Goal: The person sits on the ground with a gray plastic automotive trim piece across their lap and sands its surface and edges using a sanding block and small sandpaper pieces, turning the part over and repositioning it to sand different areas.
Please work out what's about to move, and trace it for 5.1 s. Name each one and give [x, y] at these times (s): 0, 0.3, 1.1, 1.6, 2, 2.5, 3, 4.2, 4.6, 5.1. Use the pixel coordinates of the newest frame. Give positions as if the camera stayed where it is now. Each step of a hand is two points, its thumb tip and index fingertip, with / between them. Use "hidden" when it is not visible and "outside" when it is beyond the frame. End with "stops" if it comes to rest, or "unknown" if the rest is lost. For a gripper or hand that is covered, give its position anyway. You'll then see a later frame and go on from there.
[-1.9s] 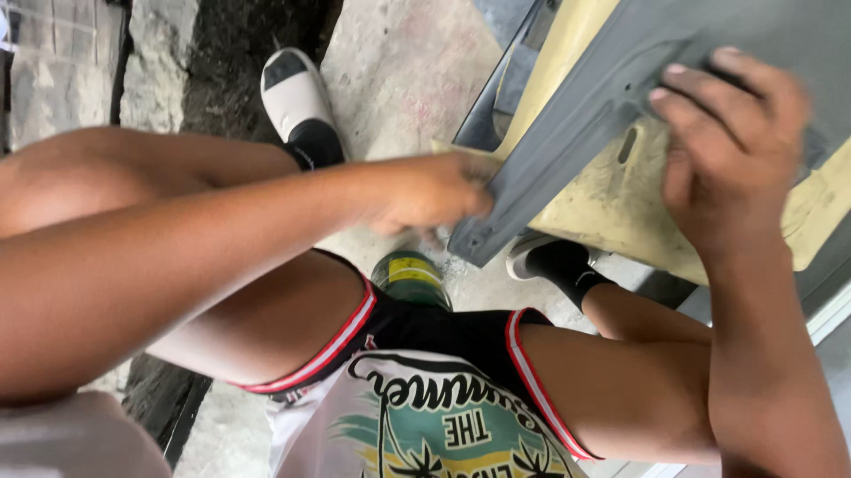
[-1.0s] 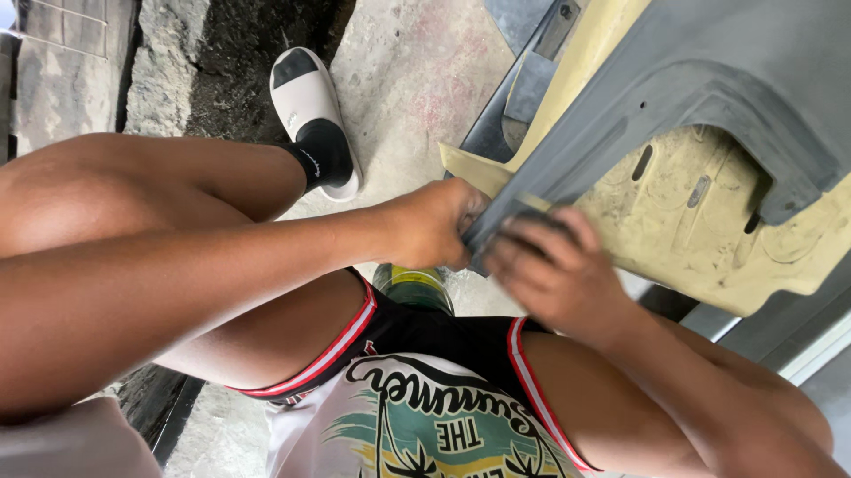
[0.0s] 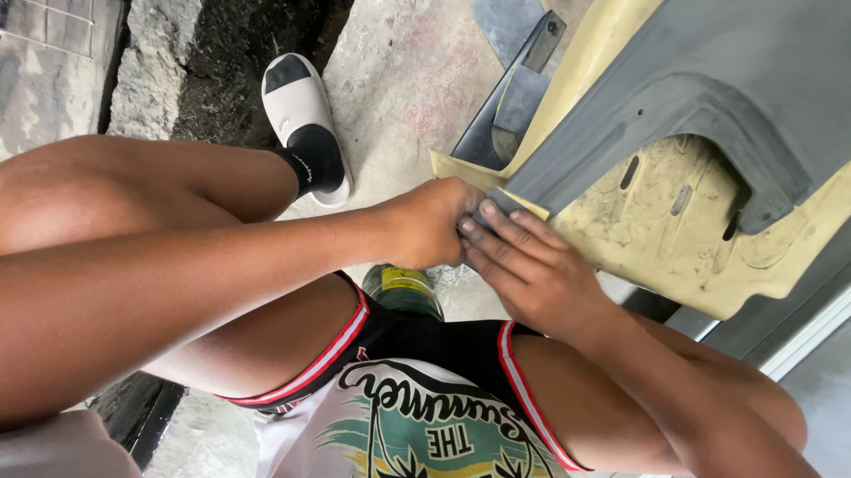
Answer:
gray plastic mud flap trim piece: [725, 42] [720, 53] [672, 79] [703, 67] [695, 86] [705, 90] [723, 87] [705, 109] [710, 105] [686, 101]
folded gray and yellow sandpaper: [512, 215] [700, 74] [494, 245] [519, 253] [539, 226] [625, 130] [678, 68] [713, 27] [667, 22] [674, 41]
left hand: [463, 257]/[486, 237] [463, 264]/[491, 240] [536, 165]/[525, 189] [533, 163]/[521, 193] [518, 167]/[507, 194] [510, 171]/[505, 198] [510, 189]/[494, 202] [498, 206]/[474, 209] [508, 204]/[488, 205] [500, 209]/[471, 218]
right hand: [498, 250]/[471, 236] [680, 122]/[662, 80] [501, 288]/[465, 264] [515, 291]/[479, 272] [541, 260]/[519, 242] [609, 176]/[590, 135] [658, 128]/[663, 65] [680, 110]/[659, 44] [690, 67]/[664, 8] [692, 96]/[669, 31]

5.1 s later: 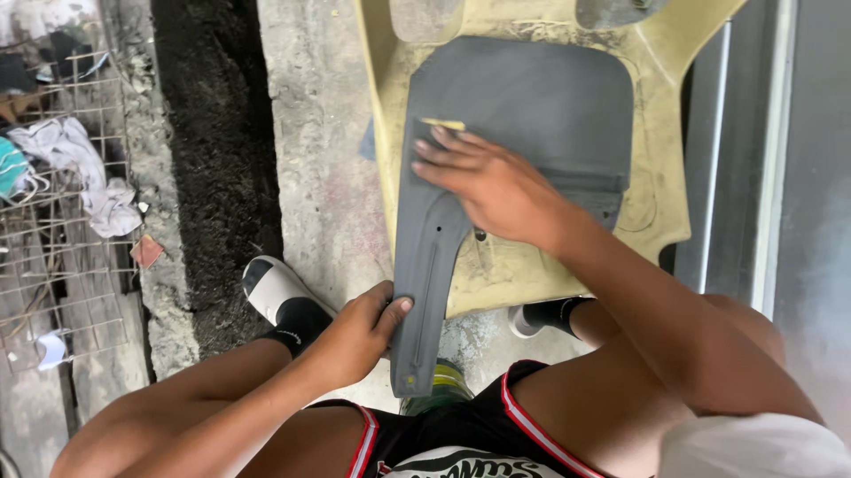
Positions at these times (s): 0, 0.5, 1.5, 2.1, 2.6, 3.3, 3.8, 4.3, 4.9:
folded gray and yellow sandpaper: [439, 137] [476, 176] [420, 187] [532, 113] [426, 151] [567, 87] [559, 115] [552, 115] [604, 92]
right hand: [479, 155]/[431, 134] [508, 210]/[473, 184] [448, 224]/[408, 202] [473, 175]/[511, 99] [407, 232]/[411, 137] [541, 80]/[590, 53] [568, 132]/[574, 90] [537, 149]/[537, 112] [541, 131]/[591, 62]

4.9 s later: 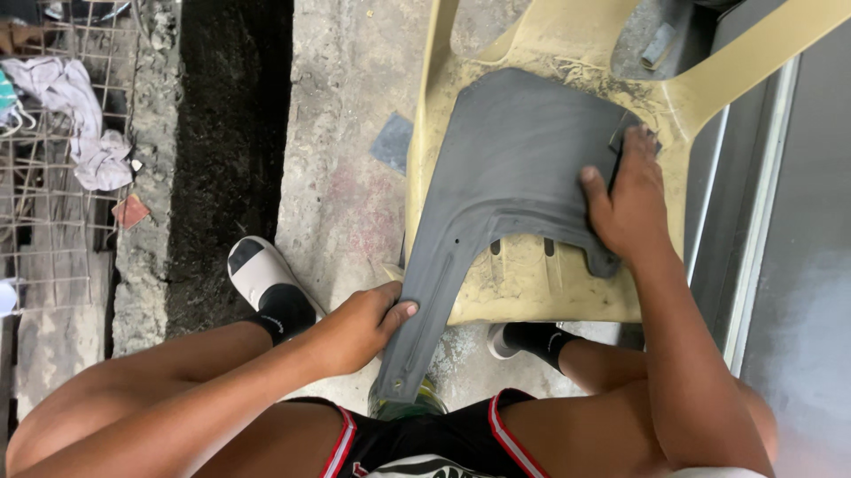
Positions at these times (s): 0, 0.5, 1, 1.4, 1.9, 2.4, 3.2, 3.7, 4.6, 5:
folded gray and yellow sandpaper: [630, 138] [612, 119] [560, 120] [474, 174] [528, 143] [488, 165] [574, 138] [573, 129] [581, 142] [586, 141]
right hand: [567, 163]/[621, 109] [542, 148]/[570, 89] [522, 169]/[532, 108] [484, 224]/[471, 178] [523, 195]/[519, 152] [483, 215]/[491, 198] [555, 167]/[591, 114] [530, 167]/[573, 132] [529, 177]/[585, 128] [535, 175]/[597, 118]

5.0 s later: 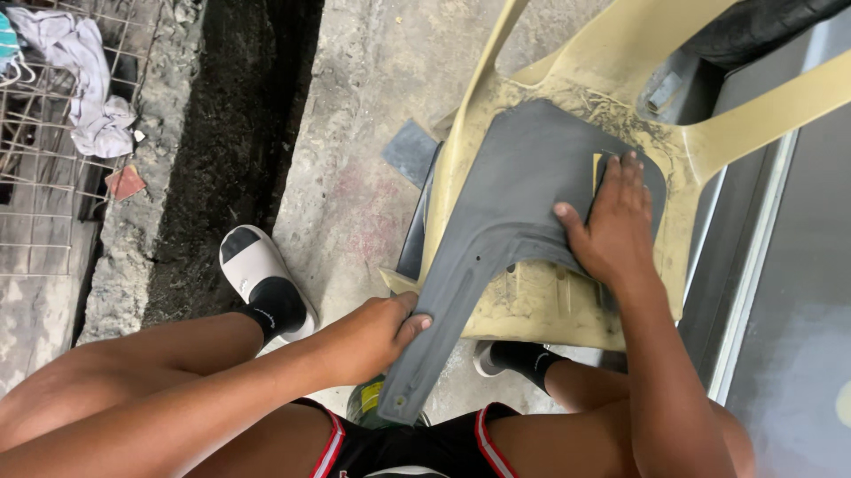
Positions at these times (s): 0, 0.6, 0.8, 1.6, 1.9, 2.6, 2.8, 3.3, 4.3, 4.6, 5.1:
folded gray and yellow sandpaper: [608, 175] [476, 197] [598, 165] [527, 186] [484, 220] [545, 182] [448, 270] [521, 190] [491, 212] [552, 156] [522, 142]
right hand: [556, 201]/[619, 155] [454, 270]/[477, 179] [550, 207]/[586, 145] [465, 270]/[494, 181] [469, 279]/[472, 218] [527, 217]/[523, 178] [474, 273]/[437, 250] [530, 227]/[506, 199] [517, 255]/[486, 226] [555, 192]/[518, 158] [527, 187]/[489, 154]

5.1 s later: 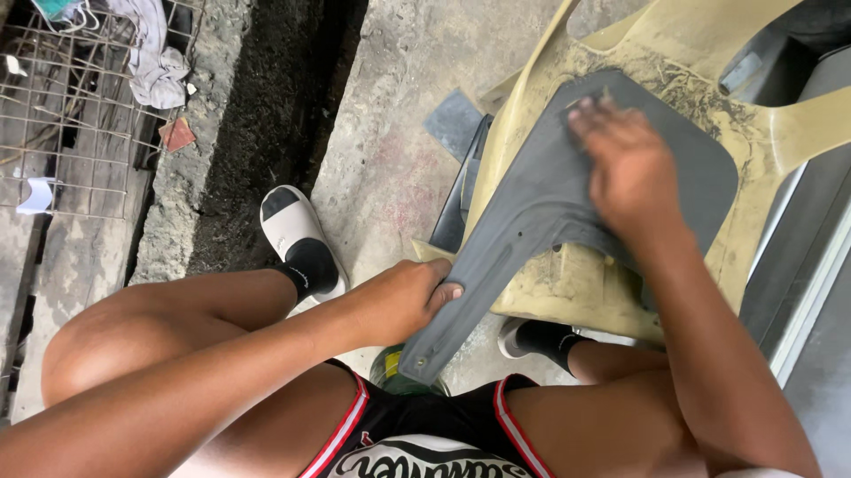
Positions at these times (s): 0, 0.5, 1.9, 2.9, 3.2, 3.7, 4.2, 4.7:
gray plastic mud flap trim piece: [592, 186] [597, 183] [592, 191] [585, 188] [600, 184] [611, 170] [608, 167] [608, 161]
folded gray and yellow sandpaper: [589, 112] [623, 128] [650, 183] [533, 120] [651, 115] [638, 127] [612, 154] [693, 157]
left hand: [459, 288]/[450, 286] [461, 281]/[452, 282] [457, 296]/[433, 300] [463, 303]/[441, 309] [459, 293]/[441, 291] [469, 268]/[450, 266] [467, 263]/[450, 262] [454, 309]/[433, 278]
right hand: [588, 162]/[552, 123] [619, 164]/[591, 124] [633, 217]/[623, 157] [540, 154]/[503, 104] [645, 145]/[609, 88] [631, 167]/[595, 121] [595, 203]/[566, 161] [683, 164]/[680, 115]

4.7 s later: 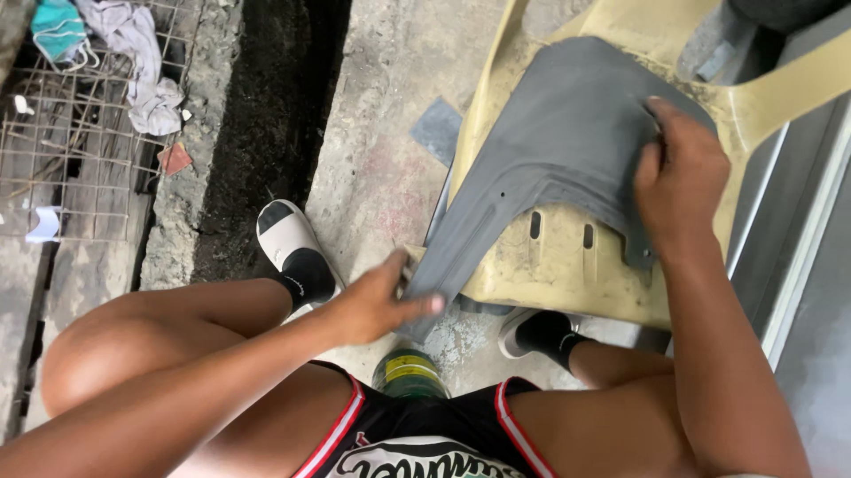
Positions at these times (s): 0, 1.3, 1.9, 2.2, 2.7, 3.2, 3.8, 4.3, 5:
gray plastic mud flap trim piece: [574, 143] [565, 126] [571, 116] [573, 119] [578, 128] [575, 128] [575, 129] [569, 129] [560, 130]
folded gray and yellow sandpaper: [654, 133] [554, 123] [572, 126] [468, 262] [601, 156] [620, 167] [556, 198] [539, 195] [530, 198]
left hand: [440, 297]/[420, 271] [441, 318]/[433, 298] [438, 317]/[429, 296] [434, 321]/[422, 294] [429, 323]/[421, 294] stops
right hand: [647, 141]/[638, 95] [558, 169]/[526, 137] [577, 172]/[546, 143] [484, 287]/[452, 278] [605, 175]/[627, 158] [599, 168]/[619, 162] [526, 235]/[550, 178] [527, 221]/[522, 184] [516, 222]/[519, 188]

